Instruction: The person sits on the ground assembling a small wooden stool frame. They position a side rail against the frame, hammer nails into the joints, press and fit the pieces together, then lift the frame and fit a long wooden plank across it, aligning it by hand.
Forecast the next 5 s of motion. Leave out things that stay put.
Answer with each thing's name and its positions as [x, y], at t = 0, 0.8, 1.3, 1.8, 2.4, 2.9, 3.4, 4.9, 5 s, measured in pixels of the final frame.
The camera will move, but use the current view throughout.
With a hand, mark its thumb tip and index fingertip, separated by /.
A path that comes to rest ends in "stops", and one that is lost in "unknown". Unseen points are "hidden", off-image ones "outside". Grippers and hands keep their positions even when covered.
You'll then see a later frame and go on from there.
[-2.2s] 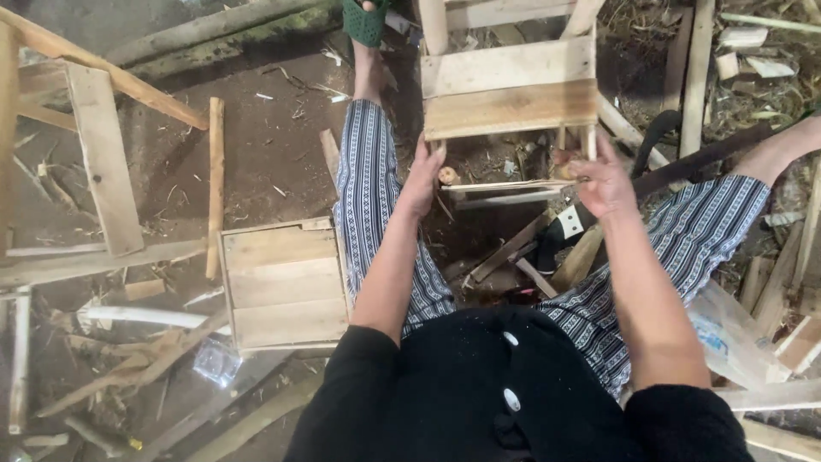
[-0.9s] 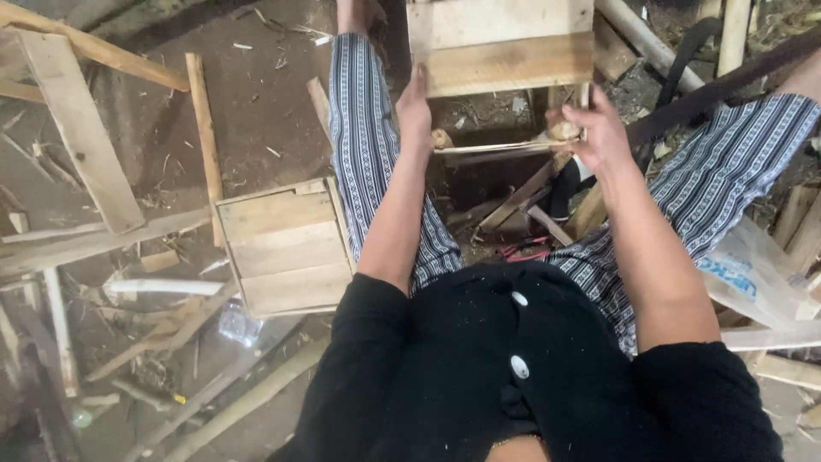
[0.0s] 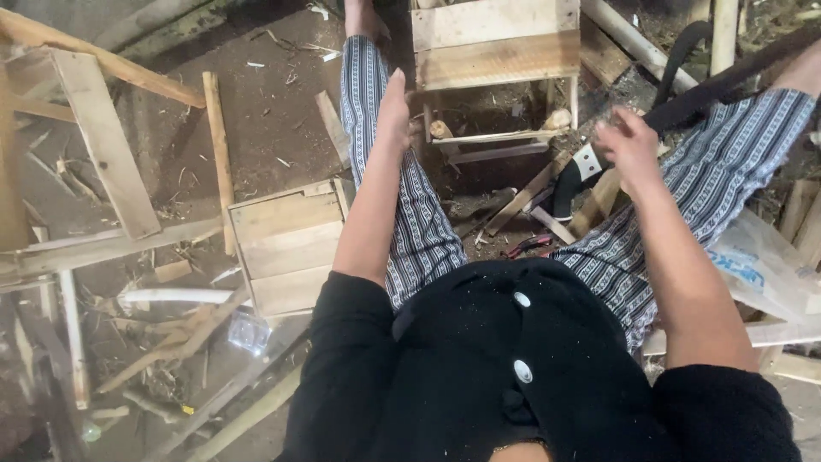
small wooden stool frame: [495, 51] [483, 60] [479, 46] [480, 45] [476, 55] stops
hand saw with black handle: [686, 105] [686, 105] [686, 105] [686, 105] [686, 105] [686, 105] [686, 105] [639, 122] [640, 118]
left hand: [399, 71]/[403, 75] [415, 106]/[428, 108] [412, 89]/[423, 95] [411, 107]/[422, 122] [396, 157]/[372, 127] [376, 152]/[371, 134] [370, 154]/[368, 133] [384, 151]/[365, 131] [384, 148]/[367, 129]
right hand: [601, 127]/[613, 107] [573, 214]/[578, 192] [568, 217]/[574, 196] [562, 212]/[569, 194] [550, 207]/[554, 210] [538, 215]/[547, 216] [535, 216]/[544, 216] [542, 184]/[575, 183] [543, 182]/[577, 182]

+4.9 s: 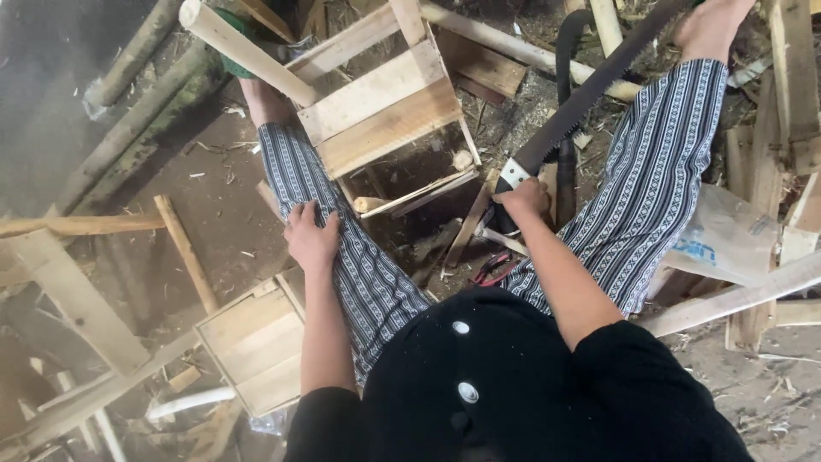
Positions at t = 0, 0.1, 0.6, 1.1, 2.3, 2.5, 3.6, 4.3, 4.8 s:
small wooden stool frame: [382, 115] [382, 115] [387, 112] [384, 126] [372, 135] [370, 140] [393, 131] stops
hand saw with black handle: [570, 113] [569, 108] [574, 105] [601, 93] [591, 104] stops
short brown wood block: [485, 64] [485, 64] [485, 64] [485, 64] [475, 98] [475, 103] [484, 98] stops
left hand: [335, 217]/[314, 204] [333, 215]/[314, 203] [359, 167]/[334, 167] [330, 165]/[341, 178] [317, 167]/[331, 186] [316, 174]/[329, 191] [334, 174]/[349, 172] [337, 166]/[343, 161] [338, 166]/[349, 166]
right hand: [498, 197]/[531, 185] [498, 195]/[532, 184] [503, 187]/[531, 181] [536, 168]/[560, 165] [502, 129]/[510, 110] [495, 142]/[511, 117] [467, 159]/[465, 128] stops

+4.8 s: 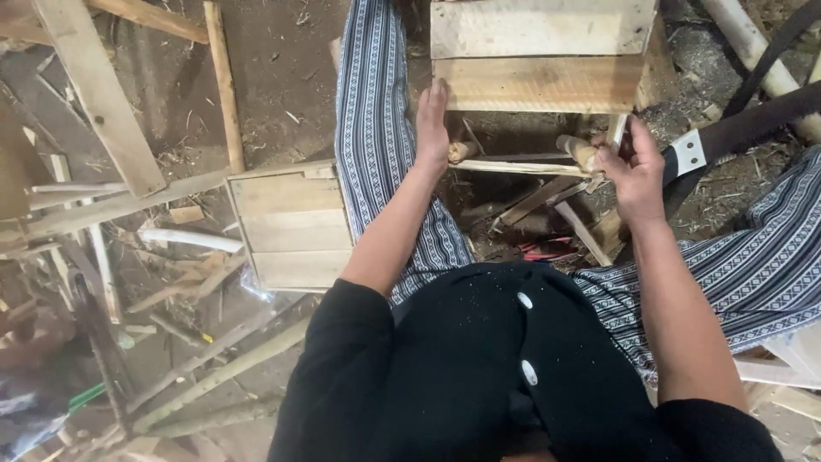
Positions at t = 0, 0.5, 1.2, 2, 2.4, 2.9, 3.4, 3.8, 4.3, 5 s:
small wooden stool frame: [539, 67] [538, 59] [586, 52] [549, 44] [521, 59] stops
left hand: [438, 87]/[445, 83] [418, 103]/[432, 102] [482, 134]/[489, 117] [453, 105]/[459, 121] [457, 100]/[402, 68] [434, 56]/[408, 41] [445, 44]/[412, 35] [449, 56]/[418, 39] [440, 88]/[408, 45] outside
right hand: [595, 153]/[617, 109] [604, 144]/[623, 102] [665, 140]/[669, 99] [613, 132]/[636, 101] [695, 85]/[725, 67] [784, 13]/outside [771, 28]/[817, 17] outside outside outside

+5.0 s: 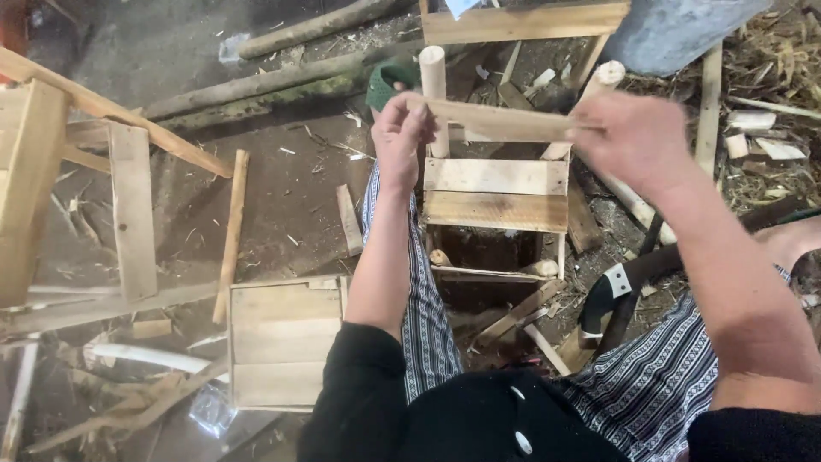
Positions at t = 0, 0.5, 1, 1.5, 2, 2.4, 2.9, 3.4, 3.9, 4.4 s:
short thin wooden slat: [507, 123] [516, 85] [513, 80] [507, 81] [511, 85] [704, 122] [643, 188] [634, 166] stops
left hand: [422, 107]/[424, 99] [411, 84]/[403, 66] [406, 79]/[402, 64] [401, 79]/[399, 66] [405, 80]/[403, 68] [421, 95]/[411, 66] [409, 93]/[400, 77] [387, 180]/[374, 158] [394, 222]/[398, 212] [394, 206]/[396, 198]
right hand: [577, 123]/[581, 121] [588, 95]/[624, 70] [583, 93]/[607, 65] [576, 94]/[592, 73] [584, 99]/[605, 78] [749, 143]/[761, 149] [649, 232]/[643, 230] [702, 320]/[703, 322] [621, 405]/[616, 382] [660, 428]/[662, 428]

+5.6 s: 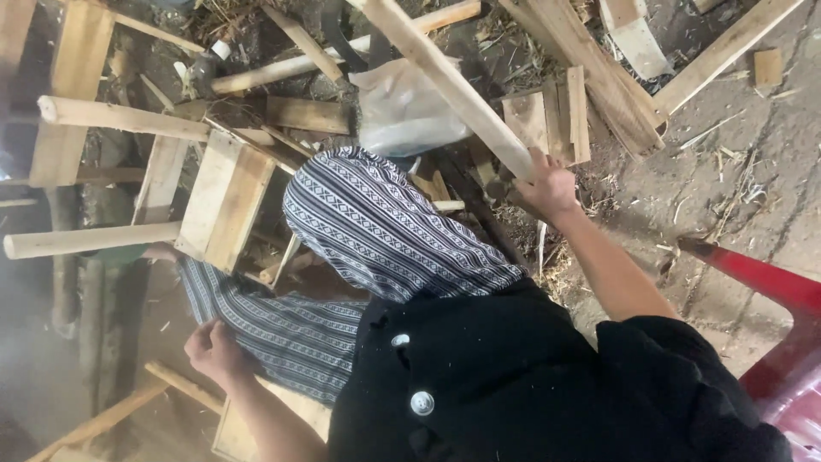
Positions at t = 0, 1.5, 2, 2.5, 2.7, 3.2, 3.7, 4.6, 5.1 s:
long narrow pale plank: [446, 80] [467, 236] stops
long wide wooden plank: [584, 58] [637, 36] [444, 80] [384, 83] [363, 121] [337, 149] [307, 168] [294, 154] [229, 100]
left hand: [221, 328]/[219, 323] [247, 318]/[244, 315] [229, 343]/[226, 335] [192, 283]/[185, 267] [122, 259]/[93, 216] [98, 236]/[66, 210] [98, 269]/[76, 248] [52, 262]/[61, 243] outside/[33, 183]
right hand: [521, 176]/[532, 147] [711, 112]/[697, 92] [549, 193]/[531, 160] [541, 169]/[510, 150] [523, 167]/[502, 156] [506, 143]/[486, 123] [482, 123]/[457, 99] [470, 85]/[457, 52] [408, 212]/[396, 168]

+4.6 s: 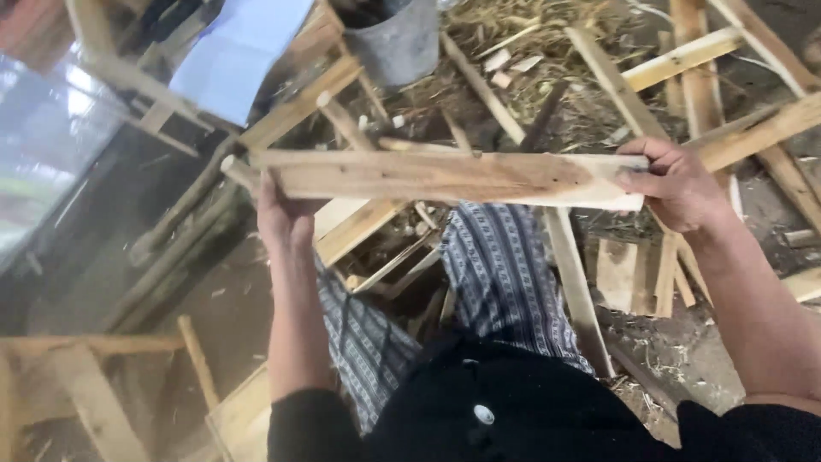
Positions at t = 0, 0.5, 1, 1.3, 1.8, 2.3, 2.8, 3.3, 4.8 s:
long wide wooden plank: [452, 177] [459, 116] [479, 106] [469, 102] [467, 105] [458, 111] [473, 109] [480, 127] [502, 127]
notebook with yellow cover: [241, 54] [241, 54] [216, 62] [246, 24] [243, 26] [250, 23] [260, 35] [200, 78] outside
left hand: [260, 173]/[270, 164] [221, 112]/[261, 124] [185, 103]/[177, 106] [297, 78]/[264, 44] [272, 62]/[248, 84] [265, 72]/[256, 69] [280, 80]/[265, 69] [232, 121]/[206, 107] outside
right hand: [619, 176]/[615, 152] [566, 229]/[558, 202] [602, 283]/[600, 240] [606, 279]/[603, 236] [603, 279]/[601, 239] [602, 279]/[600, 237] [603, 267]/[602, 226] [584, 254]/[583, 221] [604, 229]/[592, 201]

